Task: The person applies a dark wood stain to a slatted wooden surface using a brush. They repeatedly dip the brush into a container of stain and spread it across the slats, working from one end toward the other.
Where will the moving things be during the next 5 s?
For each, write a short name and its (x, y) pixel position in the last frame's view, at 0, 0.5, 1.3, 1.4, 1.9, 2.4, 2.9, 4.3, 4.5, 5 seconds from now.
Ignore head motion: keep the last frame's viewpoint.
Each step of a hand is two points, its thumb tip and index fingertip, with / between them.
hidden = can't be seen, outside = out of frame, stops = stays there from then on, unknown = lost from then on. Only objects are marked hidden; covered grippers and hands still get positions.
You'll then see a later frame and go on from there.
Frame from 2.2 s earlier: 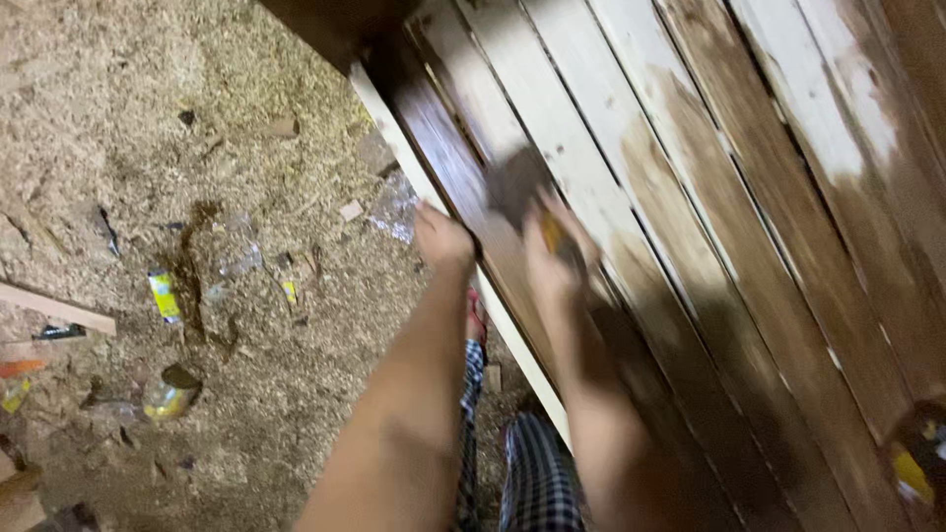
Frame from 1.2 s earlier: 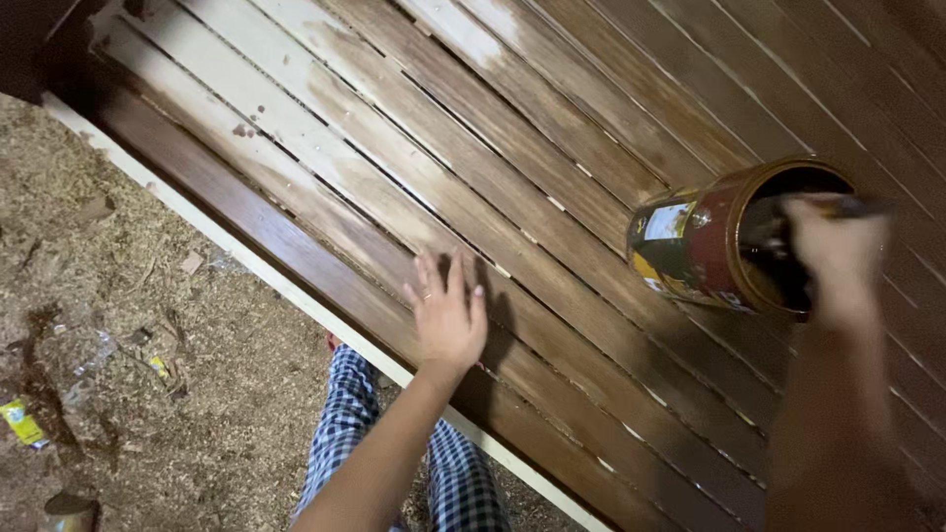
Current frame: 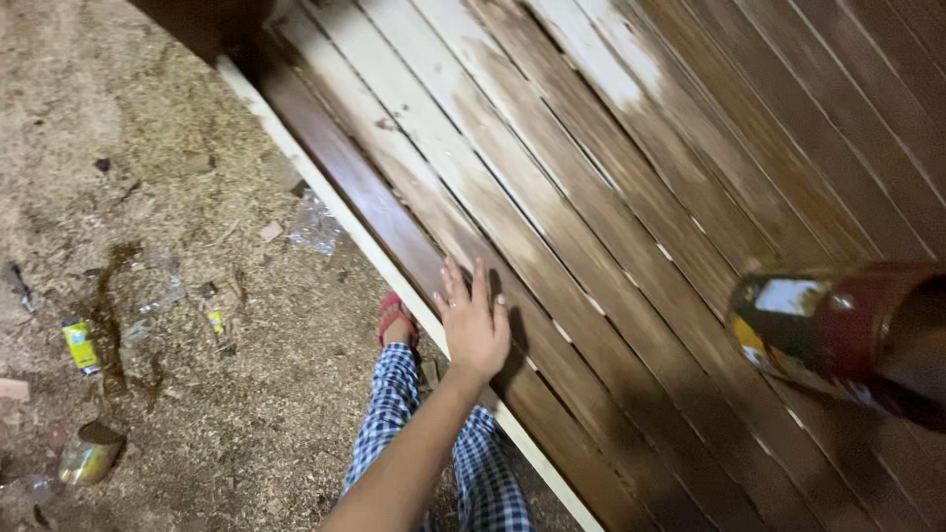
wide paintbrush with yellow and black handle: (687, 258) (471, 188) (383, 54) (372, 34) (419, 97) (499, 191) (387, 84) (325, 103) (382, 58) (316, 123)
left hand: (498, 297)/(475, 258) (336, 192)/(287, 187) (314, 183)/(304, 194) (317, 184)/(307, 196) (318, 178)/(318, 189) (319, 177)/(310, 188) (322, 177)/(319, 189) (331, 172)/(324, 182) (331, 175)/(321, 184) (330, 177)/(333, 191)
right hand: (875, 363)/(875, 362) (479, 170)/(485, 176) (385, 46)/(395, 52) (377, 30)/(387, 33) (416, 93)/(420, 106) (483, 169)/(486, 153) (404, 110)/(376, 92) (338, 101)/(327, 101) (384, 68)/(366, 70) (320, 103)/(320, 114)

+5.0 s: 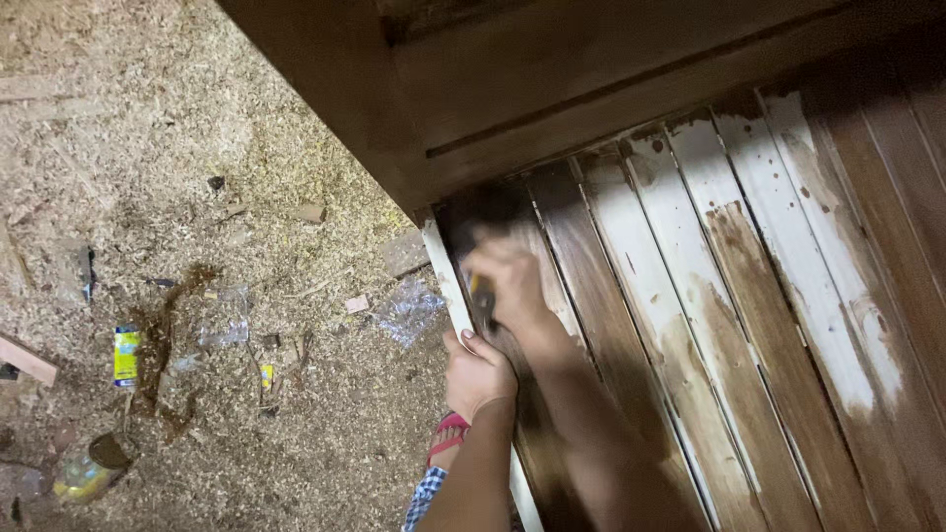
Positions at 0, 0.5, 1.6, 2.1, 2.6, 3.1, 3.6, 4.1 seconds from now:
wide paintbrush with yellow and black handle: (473, 269) (683, 177) (604, 201) (569, 214) (491, 236) (579, 221) (540, 284) (597, 422)
left hand: (469, 332)/(461, 335) (467, 334)/(453, 335) (453, 335)/(434, 332) (450, 335)/(431, 332) (453, 334)/(430, 331) (452, 334)/(431, 331) (461, 332)/(446, 333) (467, 329)/(450, 330)
right hand: (485, 249)/(481, 261) (671, 188)/(667, 175) (611, 208)/(615, 196) (601, 206)/(596, 209) (487, 224)/(495, 211) (583, 203)/(588, 191) (535, 276)/(533, 273) (569, 390)/(570, 386)

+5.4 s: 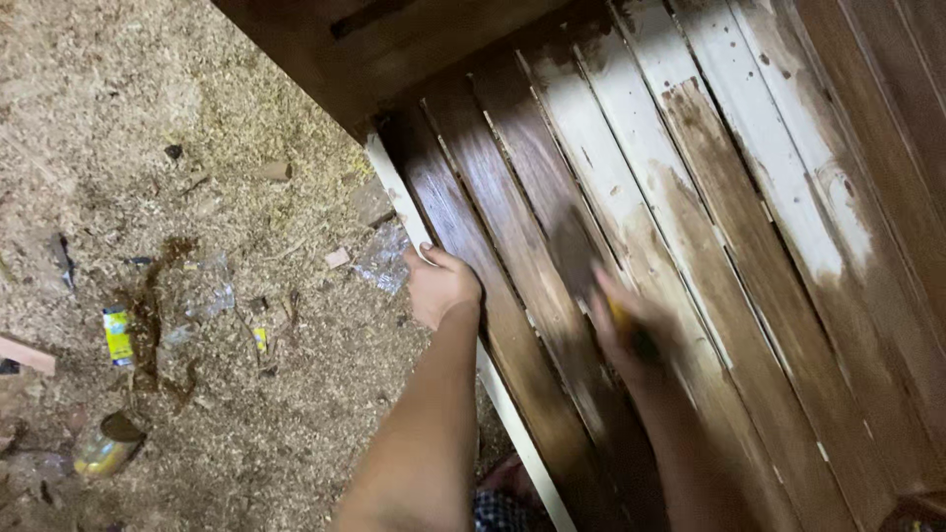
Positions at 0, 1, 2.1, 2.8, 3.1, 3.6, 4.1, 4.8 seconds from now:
wide paintbrush with yellow and black handle: (603, 293) (629, 400) (643, 513) (648, 519) (568, 318) (684, 519) (594, 445) (628, 493)
left hand: (428, 245)/(416, 250) (416, 238)/(399, 242) (485, 384)/(455, 367) (486, 384)/(454, 363) (485, 379)/(453, 362) (481, 382)/(453, 362) (484, 380)/(452, 362) (490, 384)/(462, 363)
right hand: (593, 285)/(599, 267) (630, 398)/(639, 374) (633, 505)/(639, 502) (639, 526)/(667, 510) (560, 321)/(574, 308) outside/(695, 518) (587, 451)/(598, 424) (602, 481)/(603, 449)

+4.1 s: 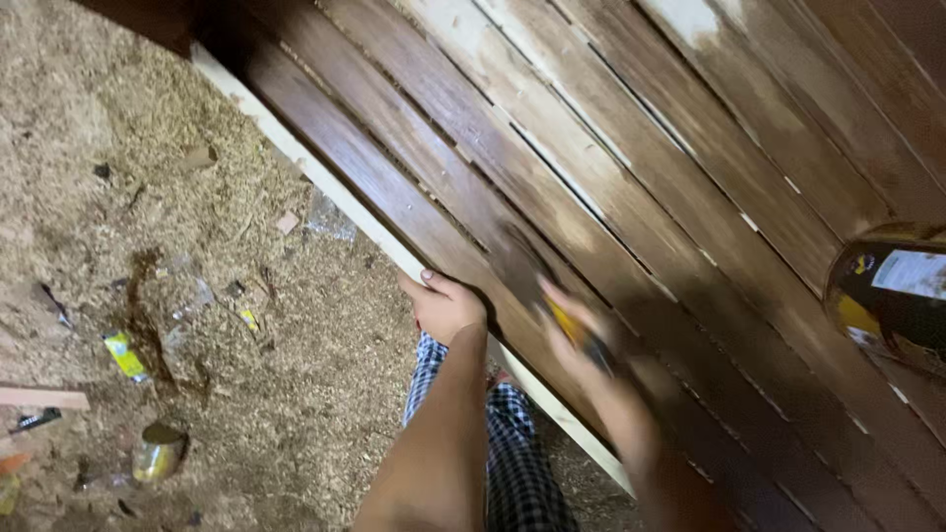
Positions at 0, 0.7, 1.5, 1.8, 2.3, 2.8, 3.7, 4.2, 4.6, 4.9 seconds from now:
wide paintbrush with yellow and black handle: (547, 300) (580, 327) (425, 128) (599, 342) (736, 524) (618, 324) outside outside outside outside
left hand: (425, 272)/(395, 267) (430, 272)/(402, 264) (439, 274)/(405, 266) (425, 266)/(398, 266) (526, 327)/(515, 280) (529, 321)/(503, 264) (566, 312)/(569, 260) (518, 264)/(508, 211) (498, 162)/(482, 100) (467, 70)/outside
right hand: (542, 307)/(546, 280) (554, 325)/(548, 296) (408, 120)/(415, 100) (612, 359)/(621, 344) (757, 526)/outside (613, 320)/(616, 311) outside outside outside outside

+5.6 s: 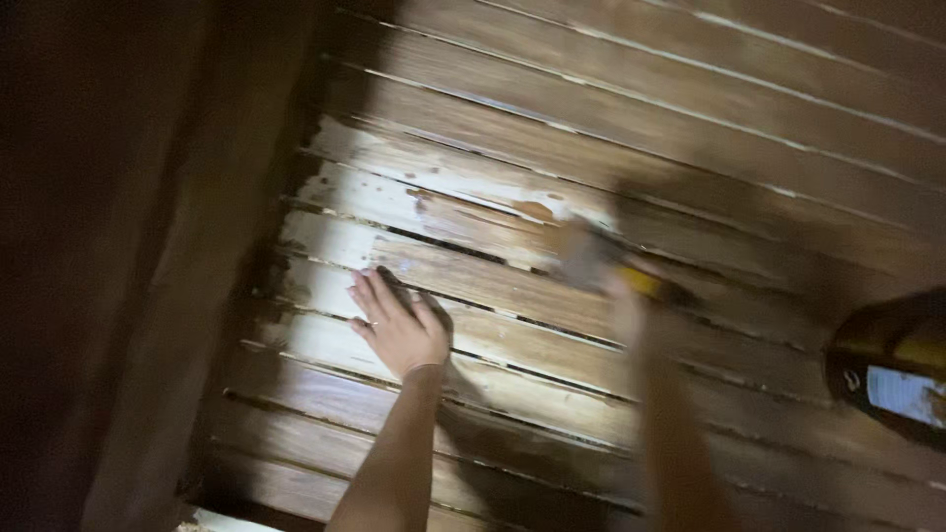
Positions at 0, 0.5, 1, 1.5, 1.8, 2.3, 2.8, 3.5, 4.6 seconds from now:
wide paintbrush with yellow and black handle: (618, 272) (749, 330) (600, 214) (574, 249) (522, 233) (436, 175) (594, 260) (532, 264) (495, 200)
left hand: (417, 298)/(365, 269) (408, 295)/(360, 270) (399, 293)/(353, 266) (395, 295)/(349, 266) (396, 293)/(349, 266) (409, 295)/(360, 271) (424, 298)/(378, 274) (434, 298)/(385, 272) (439, 299)/(390, 273)
right hand: (605, 270)/(619, 264) (753, 325)/(770, 321) (596, 220)/(609, 212) (537, 260)/(540, 261) (515, 236)/(523, 220) (429, 164)/(444, 163) (587, 257)/(597, 267) (518, 271)/(529, 251) (475, 210)/(496, 228)

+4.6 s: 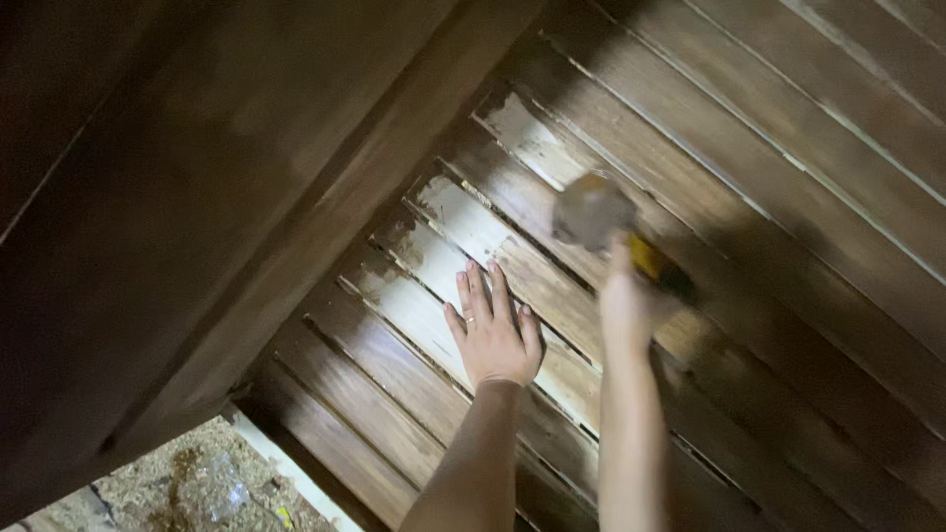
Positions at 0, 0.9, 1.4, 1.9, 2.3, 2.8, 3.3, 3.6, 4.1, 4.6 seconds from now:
wide paintbrush with yellow and black handle: (622, 239) (548, 164) (583, 102) (502, 161) (510, 155) (529, 131) (532, 90) (609, 183) (624, 135) (549, 130)
right hand: (600, 241)/(607, 266) (537, 165)/(557, 157) (563, 117)/(572, 127) (509, 147)/(518, 137) (512, 144)/(523, 128) (520, 144)/(528, 127) (522, 107)/(520, 85) (591, 194)/(582, 174) (623, 123)/(655, 111) (547, 111)/(569, 104)

